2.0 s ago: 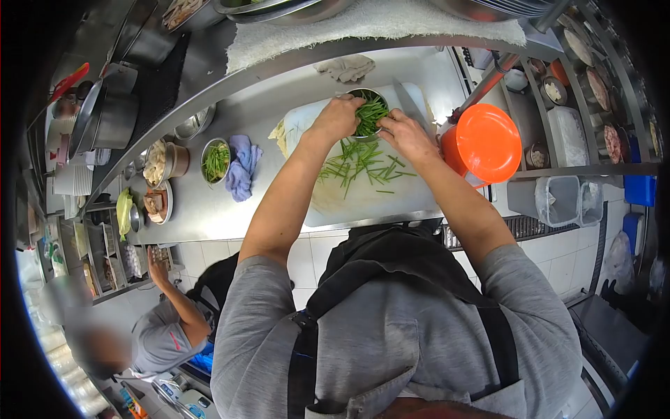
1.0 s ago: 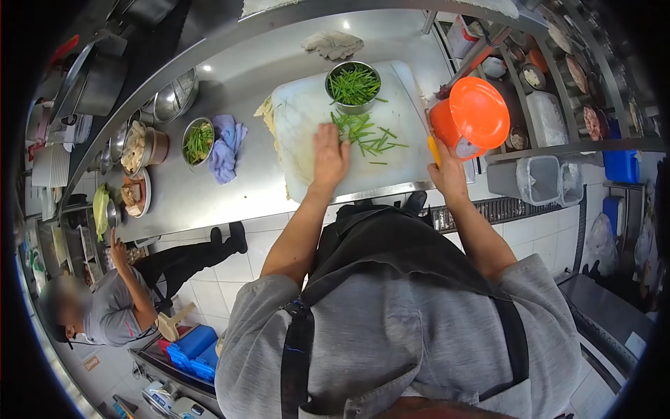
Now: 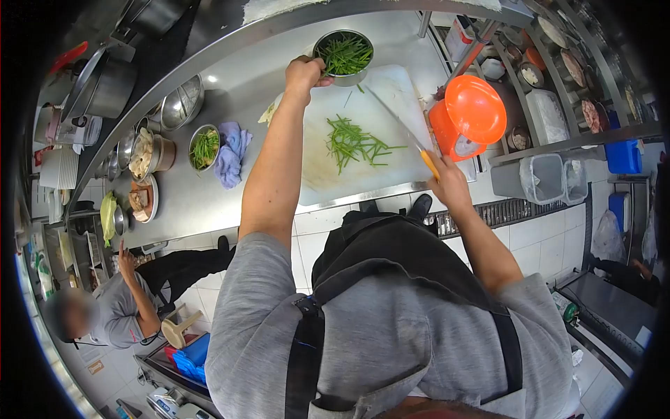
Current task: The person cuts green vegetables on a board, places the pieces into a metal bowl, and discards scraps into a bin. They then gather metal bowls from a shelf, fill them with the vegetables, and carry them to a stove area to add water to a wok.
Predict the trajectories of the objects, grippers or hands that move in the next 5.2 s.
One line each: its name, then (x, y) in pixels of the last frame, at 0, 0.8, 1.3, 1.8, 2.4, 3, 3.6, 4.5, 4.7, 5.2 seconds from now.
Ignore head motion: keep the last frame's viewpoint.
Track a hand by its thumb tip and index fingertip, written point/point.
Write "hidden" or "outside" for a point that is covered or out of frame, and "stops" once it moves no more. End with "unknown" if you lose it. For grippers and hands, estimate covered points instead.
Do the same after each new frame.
metal cup full of cut green stalks: (343, 57) (369, 77) (369, 77) (369, 77) (369, 77) (369, 77) (366, 78) (416, 95) (471, 121) (567, 162)
knife with orange handle: (406, 132) (434, 174) (375, 182) (398, 150) (413, 173) (400, 153) (380, 147) stops
pile of cut green stalks: (355, 142) (355, 142) (353, 133) (378, 69) hidden hidden hidden hidden hidden hidden
left hand: (322, 63)/(322, 66) (353, 139)/(348, 126) (359, 144)/(346, 129) (373, 73)/(369, 62) (347, 123)/(342, 115) (359, 96)/(357, 88) (338, 78)/(333, 80) (382, 89)/(377, 92) (440, 108)/(435, 111) (559, 146)/(551, 142)
right hand: (435, 172)/(427, 146) (444, 218)/(450, 200) (394, 206)/(394, 185) (411, 186)/(412, 164) (431, 212)/(434, 193) (424, 199)/(424, 176) (419, 181)/(410, 165) (472, 124)/(468, 120) (503, 125)/(497, 127) (576, 162)/(578, 170)

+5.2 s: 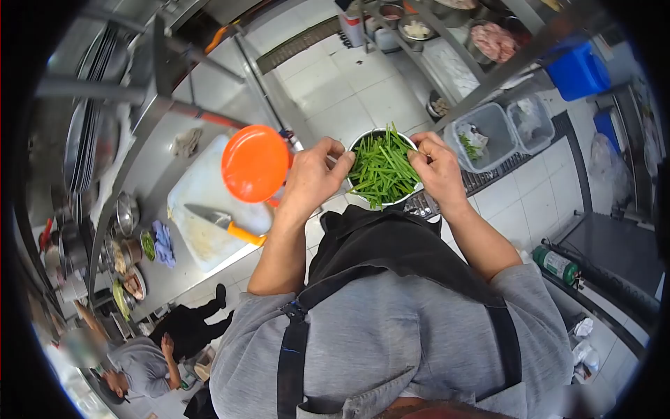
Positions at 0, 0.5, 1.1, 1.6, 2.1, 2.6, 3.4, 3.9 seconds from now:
metal cup full of cut green stalks: (384, 168) (453, 120) (532, 183) (530, 134) (387, 66) (311, 21) outside outside
left hand: (349, 157)/(339, 157) (441, 82)/(437, 78) (528, 125)/(528, 122) (504, 112)/(503, 105) (386, 76)/(381, 67) (276, 10)/(266, 7) (229, 4)/(224, 7) outside
right hand: (413, 155)/(425, 164) (473, 119)/(484, 129) (542, 191)/(544, 199) (539, 136)/(543, 143) (401, 54)/(411, 55) (324, 11)/(332, 11) outside outside

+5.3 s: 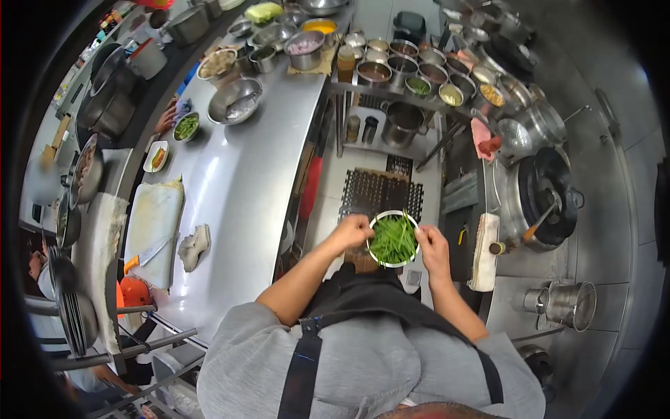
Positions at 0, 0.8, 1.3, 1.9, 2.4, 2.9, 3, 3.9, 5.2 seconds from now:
metal cup full of cut green stalks: (394, 239) (377, 135) (325, 103) (268, 116) (247, 150) (235, 157) stops
metal cup with a few green stalks: (418, 87) (418, 87) (418, 87) (421, 93) (395, 87) (302, 100) (291, 102) stops
left hand: (371, 233)/(365, 234) (369, 123)/(365, 125) (320, 94)/(317, 95) (274, 111)/(274, 112) (248, 147)/(248, 150) (232, 138)/(226, 140) (238, 136)/(232, 137) (256, 168)/(255, 169) (229, 128)/(227, 126)
right hand: (417, 232)/(421, 238) (406, 103)/(407, 111) (424, 89)/(427, 96) (432, 96)/(431, 99) (407, 78)/(414, 79) (316, 85)/(322, 89) (308, 92)/(312, 95) (320, 97)/(324, 100) (287, 91)/(281, 88)

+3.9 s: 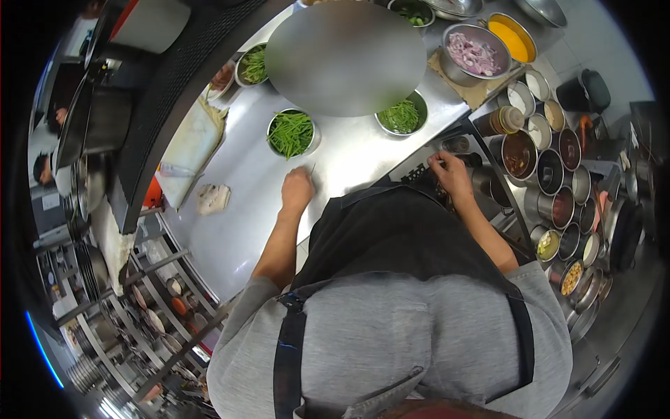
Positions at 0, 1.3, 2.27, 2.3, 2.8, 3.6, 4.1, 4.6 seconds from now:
metal cup full of cut green stalks: (293, 134) (293, 134) (293, 134) (293, 134) (300, 135) (418, 146) (515, 212) (525, 208)
metal cup with a few green stalks: (401, 113) (403, 112) (407, 107) (408, 103) (394, 45) stops
left hand: (305, 175)/(305, 174) (285, 141)/(284, 132) (266, 152)/(269, 152) (270, 151)/(273, 152) (282, 156)/(283, 158) (397, 146)/(392, 147) (418, 165)/(415, 164) (414, 153)/(410, 148)
right hand: (432, 161)/(435, 161) (402, 111)/(400, 96) (429, 126)/(427, 115) (428, 123)/(427, 112) (405, 127)/(401, 113) (451, 154)/(455, 153) (523, 232)/(520, 235) (531, 224)/(529, 229)

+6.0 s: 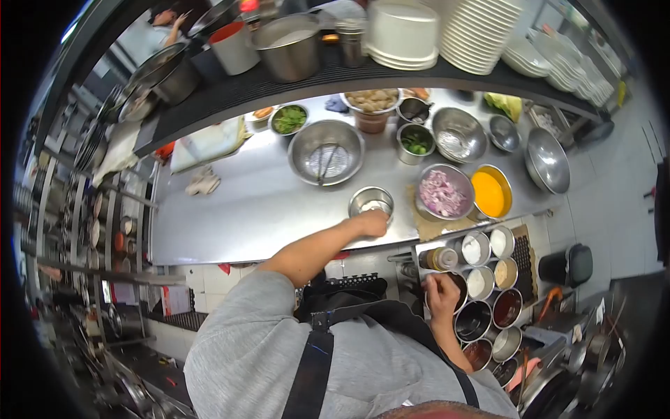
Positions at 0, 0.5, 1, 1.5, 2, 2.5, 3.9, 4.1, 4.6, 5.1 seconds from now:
metal cup with a few green stalks: (371, 206) (211, 258) (183, 326) (197, 359) (164, 335) (151, 321) (131, 166) (134, 156) (128, 142) (132, 149)
metal bowl for vegetable scraps: (289, 120) (289, 120) (295, 121) (265, 149) (152, 241) (124, 224) (114, 138) (119, 130) (121, 118) (122, 121)
left hand: (378, 229)/(375, 227) (224, 265)/(226, 261) (194, 321)/(196, 323) (202, 348)/(204, 349) (168, 330)/(170, 332) (157, 314)/(158, 316) (132, 170)/(134, 165) (134, 158)/(138, 153) (129, 142)/(131, 142) (132, 149)/(134, 149)
right hand: (431, 278)/(431, 280) (285, 238)/(290, 237) (293, 136)/(303, 125) (266, 163)/(275, 161) (166, 252)/(166, 244) (135, 236)/(135, 228) (121, 145)/(122, 139) (125, 135)/(126, 130) (127, 119)/(127, 115) (129, 115)/(126, 114)

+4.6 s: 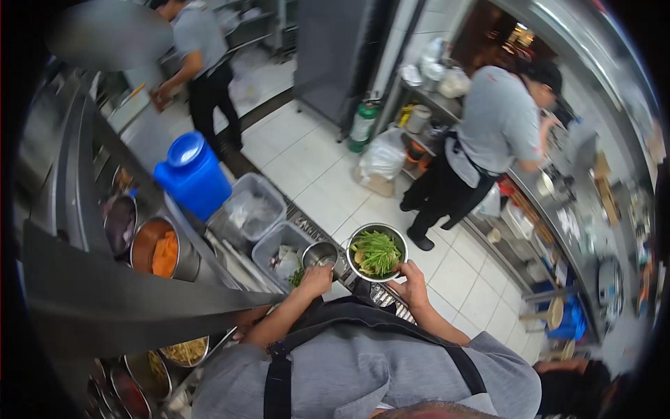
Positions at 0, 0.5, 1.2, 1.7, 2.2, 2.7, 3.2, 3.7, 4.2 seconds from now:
metal cup with a few green stalks: (320, 259) (308, 250) (300, 274) (305, 280) (295, 272) (302, 271) (294, 264) (289, 226) (320, 199)
metal bowl for vegetable scraps: (377, 252) (347, 200) (349, 212) (287, 252) (285, 255) (287, 239) (287, 234) (309, 211) (325, 202)
left hand: (330, 275)/(328, 267) (311, 258)/(311, 256) (286, 261)/(285, 270) (290, 273)/(292, 283) (281, 271)/(288, 280) (286, 270)/(291, 282) (292, 266)/(294, 274) (307, 237)/(303, 234) (313, 225)/(308, 225)
right hand: (387, 282)/(395, 271) (371, 213)/(369, 200) (366, 217)/(362, 206) (292, 244)/(298, 247) (288, 243)/(294, 252) (294, 229)/(299, 239) (302, 235)/(305, 233) (331, 212)/(324, 206) (347, 197)/(340, 190)

